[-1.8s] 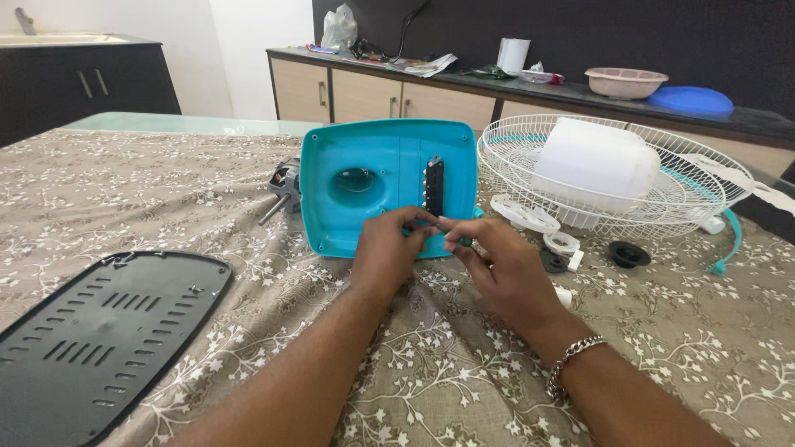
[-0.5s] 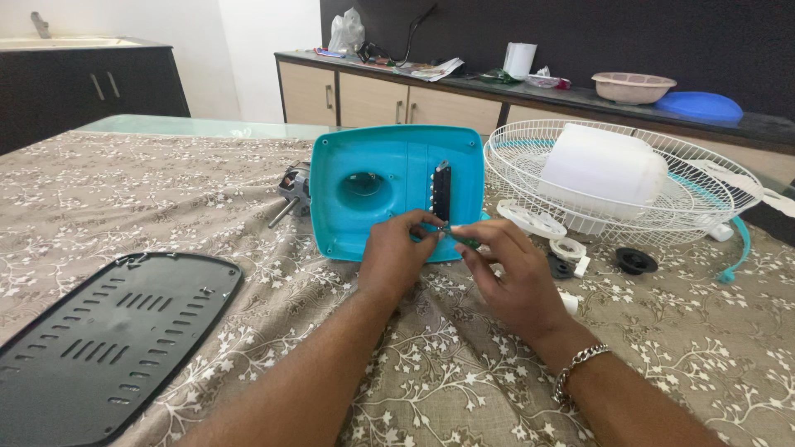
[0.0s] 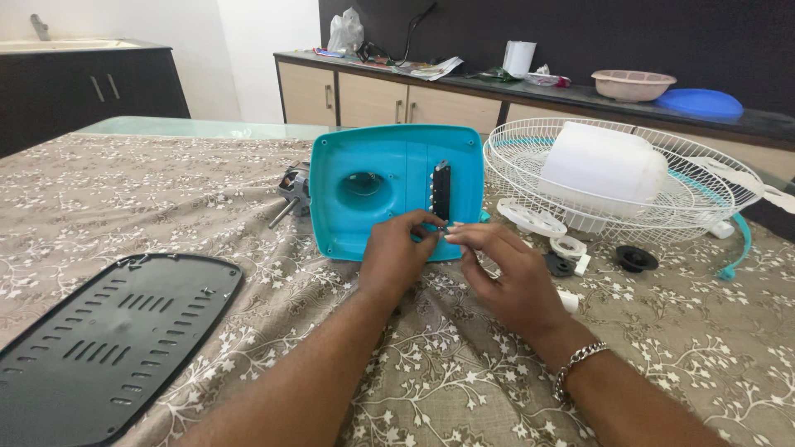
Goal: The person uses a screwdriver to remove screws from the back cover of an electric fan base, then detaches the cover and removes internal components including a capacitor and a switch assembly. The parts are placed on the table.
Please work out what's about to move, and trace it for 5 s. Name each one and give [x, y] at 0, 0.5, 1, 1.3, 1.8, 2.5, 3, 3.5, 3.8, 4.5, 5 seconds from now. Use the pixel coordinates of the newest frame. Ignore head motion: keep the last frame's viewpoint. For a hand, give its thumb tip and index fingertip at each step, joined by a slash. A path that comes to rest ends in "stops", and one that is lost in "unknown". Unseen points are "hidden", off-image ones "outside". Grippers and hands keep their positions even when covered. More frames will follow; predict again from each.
green-handled screwdriver: [461, 238] [463, 233] [464, 234] [475, 229] [476, 236] [479, 236] [476, 235] [500, 220] [493, 232] stops
small metal screw: [443, 231] [443, 232] [444, 232] [444, 233] [440, 231] [443, 231] [446, 231] [445, 230] [448, 233] [387, 238] [293, 265]
left hand: [437, 236]/[439, 221] [440, 234]/[440, 221] [441, 235]/[441, 221] [444, 235]/[438, 222] [438, 237]/[443, 222] [445, 234]/[444, 220] [447, 238]/[438, 224] [442, 235]/[443, 229] [453, 237]/[439, 227] [386, 246]/[375, 233] [208, 267]/[203, 261]
right hand: [462, 256]/[453, 239] [468, 252]/[460, 233] [460, 247]/[461, 225] [473, 241]/[479, 223] [475, 237]/[487, 218] [465, 239]/[477, 221] [466, 240]/[474, 220] [486, 220]/[481, 208] [477, 226]/[472, 215] [476, 226]/[469, 215] [472, 231]/[465, 222]

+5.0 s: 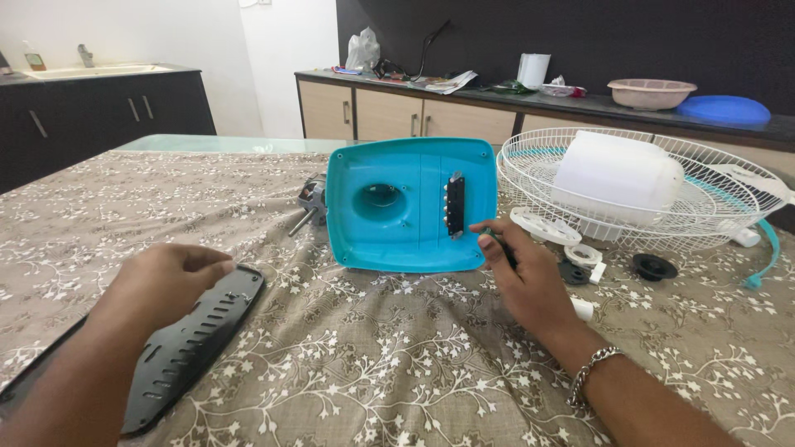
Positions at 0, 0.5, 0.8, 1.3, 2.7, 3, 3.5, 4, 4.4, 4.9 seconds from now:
teal plastic fan base: [411, 205] [411, 205] [411, 205] [411, 205] [415, 210] [413, 207] [415, 207] [415, 209] [419, 217] [436, 223]
green-handled screwdriver: [501, 243] [498, 244] [494, 245] [506, 238] [526, 240] [606, 266] [681, 291] [640, 227] [512, 181] hidden
switch assembly with four white buttons: [455, 205] [455, 205] [455, 205] [455, 205] [527, 205] [585, 216] [665, 308] [652, 310] stops
small metal screw: [310, 274] [228, 298] hidden hidden hidden hidden hidden hidden hidden hidden
left hand: [231, 277]/[226, 272] [231, 295]/[236, 284] [228, 288]/[237, 278] [244, 282]/[244, 273] [356, 218]/[307, 191] [367, 204]/[324, 204] [353, 194]/[347, 215] [307, 195]/[286, 193] [348, 204]/[294, 176] [322, 207]/[301, 177]
right hand: [481, 240]/[476, 231] [477, 242]/[471, 233] [476, 244]/[467, 235] [476, 240]/[488, 229] [529, 207]/[496, 205] [597, 209]/[569, 222] [673, 299]/[678, 302] [585, 237]/[600, 244] [472, 187]/[488, 187] [508, 168]/[496, 176]

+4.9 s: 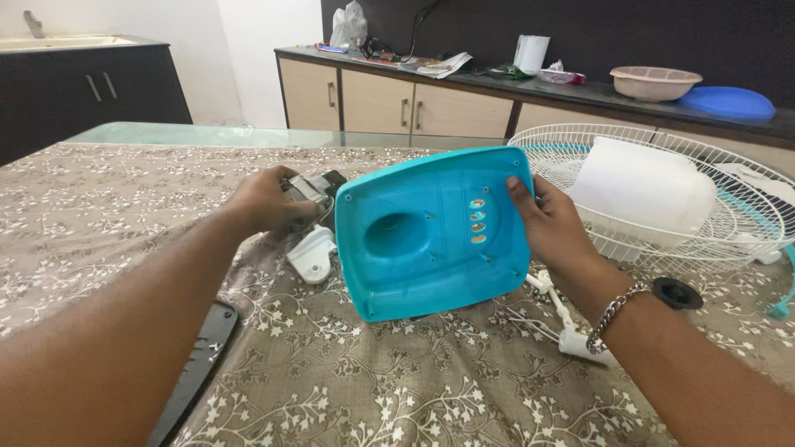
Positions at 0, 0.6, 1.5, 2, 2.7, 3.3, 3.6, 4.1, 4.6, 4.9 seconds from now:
teal plastic fan base: [434, 231] [440, 236] [435, 230] [415, 213] [436, 213] [443, 219] [448, 221] [442, 219] [425, 226] [414, 231]
green-handled screwdriver: hidden hidden [474, 256] [465, 338] stops
grey metal fan motor: [312, 191] [285, 180] [306, 174] stops
white plastic neck bracket: [313, 253] [313, 253] [313, 253] [313, 253] [313, 253] [313, 253] [313, 253] [278, 202] [274, 174] [291, 187]
left hand: [316, 212]/[295, 180] [266, 189]/[282, 150] [378, 218]/[347, 202] [330, 187]/[328, 195] [361, 200]/[355, 199] [370, 204]/[354, 206] [325, 204]/[292, 206] [291, 218]/[271, 196] [283, 178]/[263, 177] [301, 195]/[284, 186]
right hand: [510, 178]/[497, 186] [513, 182]/[501, 193] [464, 272]/[483, 254] [374, 237]/[361, 228] [393, 228]/[393, 228] [398, 224]/[399, 227] [399, 233]/[396, 230] [390, 224]/[384, 216] [392, 210]/[392, 209] [383, 213]/[385, 211]

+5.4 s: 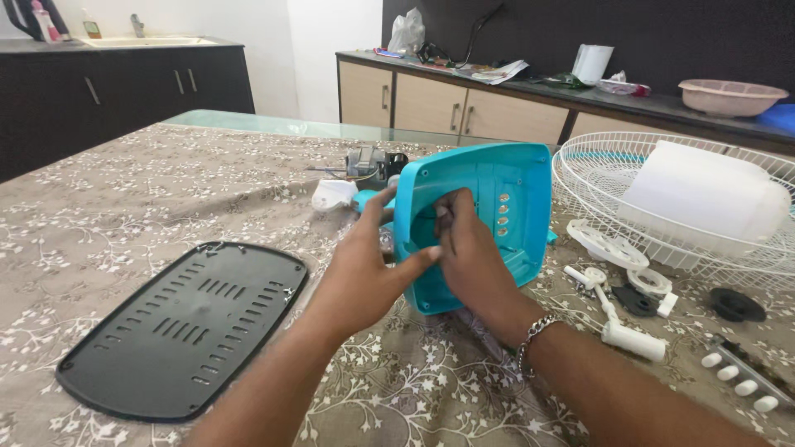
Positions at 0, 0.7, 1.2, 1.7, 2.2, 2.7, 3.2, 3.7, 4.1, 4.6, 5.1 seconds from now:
teal plastic fan base: [473, 226] [475, 220] [450, 222] [455, 224] [459, 222] [459, 221] [457, 219] [455, 224] [456, 225] [455, 223] [448, 225]
thin white wire: hidden hidden hidden hidden [397, 263] [400, 260] [413, 263] [413, 277] [391, 245] [418, 260] [409, 273]
left hand: [431, 255]/[388, 193] [386, 229]/[380, 157] [365, 212]/[358, 169] [378, 204]/[376, 183] [381, 207]/[375, 179] [384, 213]/[373, 178] [382, 213]/[369, 178] [373, 218]/[371, 187] [373, 217]/[370, 190] [383, 209]/[367, 186] [358, 205]/[377, 207]
right hand: [443, 217]/[444, 207] [421, 234]/[414, 229] [423, 239]/[422, 241] [402, 228]/[399, 224] [412, 235]/[411, 231] [399, 229]/[404, 226] [390, 218]/[398, 220] [405, 256]/[406, 243] [401, 250]/[404, 246] [410, 308]/[415, 296] [481, 270]/[493, 271]

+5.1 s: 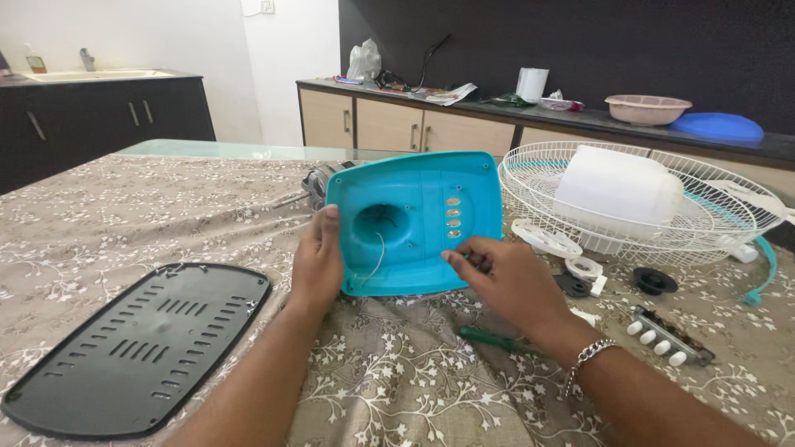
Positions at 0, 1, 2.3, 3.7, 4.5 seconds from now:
switch assembly with four white buttons: [668, 337] [668, 337] [672, 347] [471, 249] [460, 249]
left hand: [331, 209]/[349, 211] [310, 209]/[320, 215] [378, 299]/[377, 285] [447, 249]/[451, 234] [445, 258]/[443, 240]
right hand: [444, 259]/[456, 261] [474, 313]/[473, 299] [629, 318]/[648, 297] [468, 263]/[472, 233] [487, 250]/[476, 251]

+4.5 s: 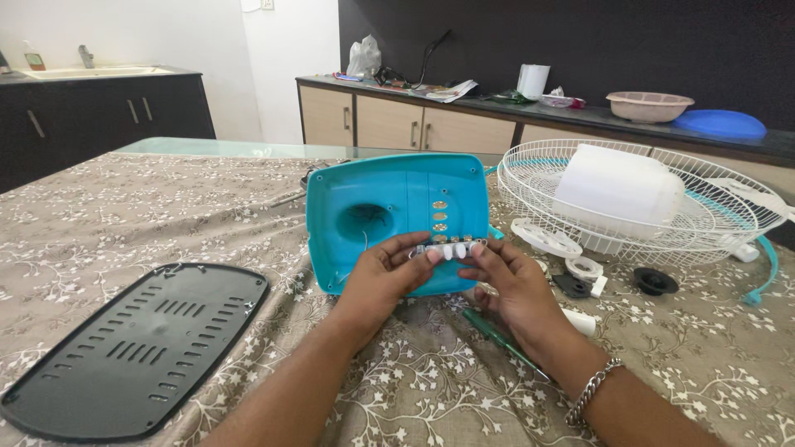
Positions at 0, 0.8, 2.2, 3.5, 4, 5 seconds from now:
left hand: [435, 257]/[434, 238] [439, 262]/[431, 241] [432, 256]/[425, 224] [435, 265]/[426, 224] [441, 272]/[426, 216] [434, 262]/[422, 217]
right hand: [478, 249]/[468, 250] [473, 255]/[470, 242] [477, 254]/[473, 222] [471, 263]/[482, 207] [468, 260]/[476, 220] [470, 263]/[478, 214]

